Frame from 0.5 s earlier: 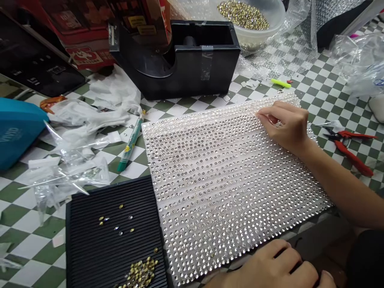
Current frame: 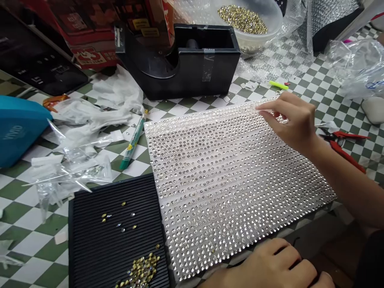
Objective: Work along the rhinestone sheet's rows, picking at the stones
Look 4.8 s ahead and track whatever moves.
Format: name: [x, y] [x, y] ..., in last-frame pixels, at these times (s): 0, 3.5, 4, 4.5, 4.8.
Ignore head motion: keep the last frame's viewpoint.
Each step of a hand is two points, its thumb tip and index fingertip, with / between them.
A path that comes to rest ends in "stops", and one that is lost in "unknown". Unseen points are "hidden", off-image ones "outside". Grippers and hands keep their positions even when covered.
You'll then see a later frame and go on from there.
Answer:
pointed strip of clear tape: hidden hidden [289, 164] [283, 267] outside
left hand: [318, 278]/[324, 273] outside/[330, 274] [285, 246]/[295, 231] [299, 281]/[269, 275] outside
right hand: [261, 110]/[257, 112] [243, 116]/[244, 124] [289, 169]/[293, 123] unknown

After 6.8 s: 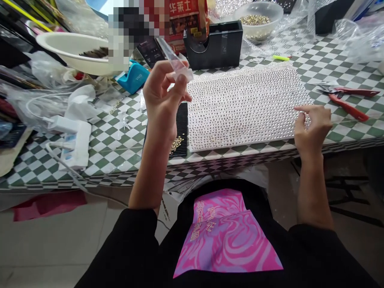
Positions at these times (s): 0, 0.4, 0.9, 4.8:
pointed strip of clear tape: [178, 64] [145, 106] [241, 111] [263, 45]
left hand: [194, 75]/[184, 76] [161, 116]/[152, 114] [254, 111]/[247, 122] unknown
right hand: [298, 116]/[290, 112] [300, 113]/[291, 109] [243, 115]/[240, 111] [259, 46]/[259, 46]

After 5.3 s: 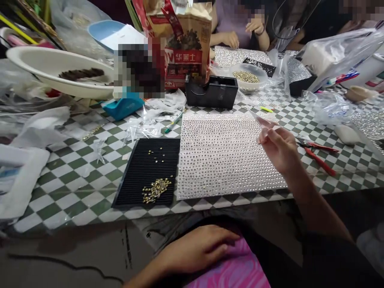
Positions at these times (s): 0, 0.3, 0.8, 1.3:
pointed strip of clear tape: [265, 124] [259, 159] [240, 172] [236, 166]
left hand: [231, 246]/[241, 243] [250, 181]/[245, 176] [242, 179]/[238, 180] [238, 174]/[230, 174]
right hand: [265, 131]/[260, 127] [259, 172]/[255, 157] [242, 181]/[235, 169] [238, 181]/[240, 176]

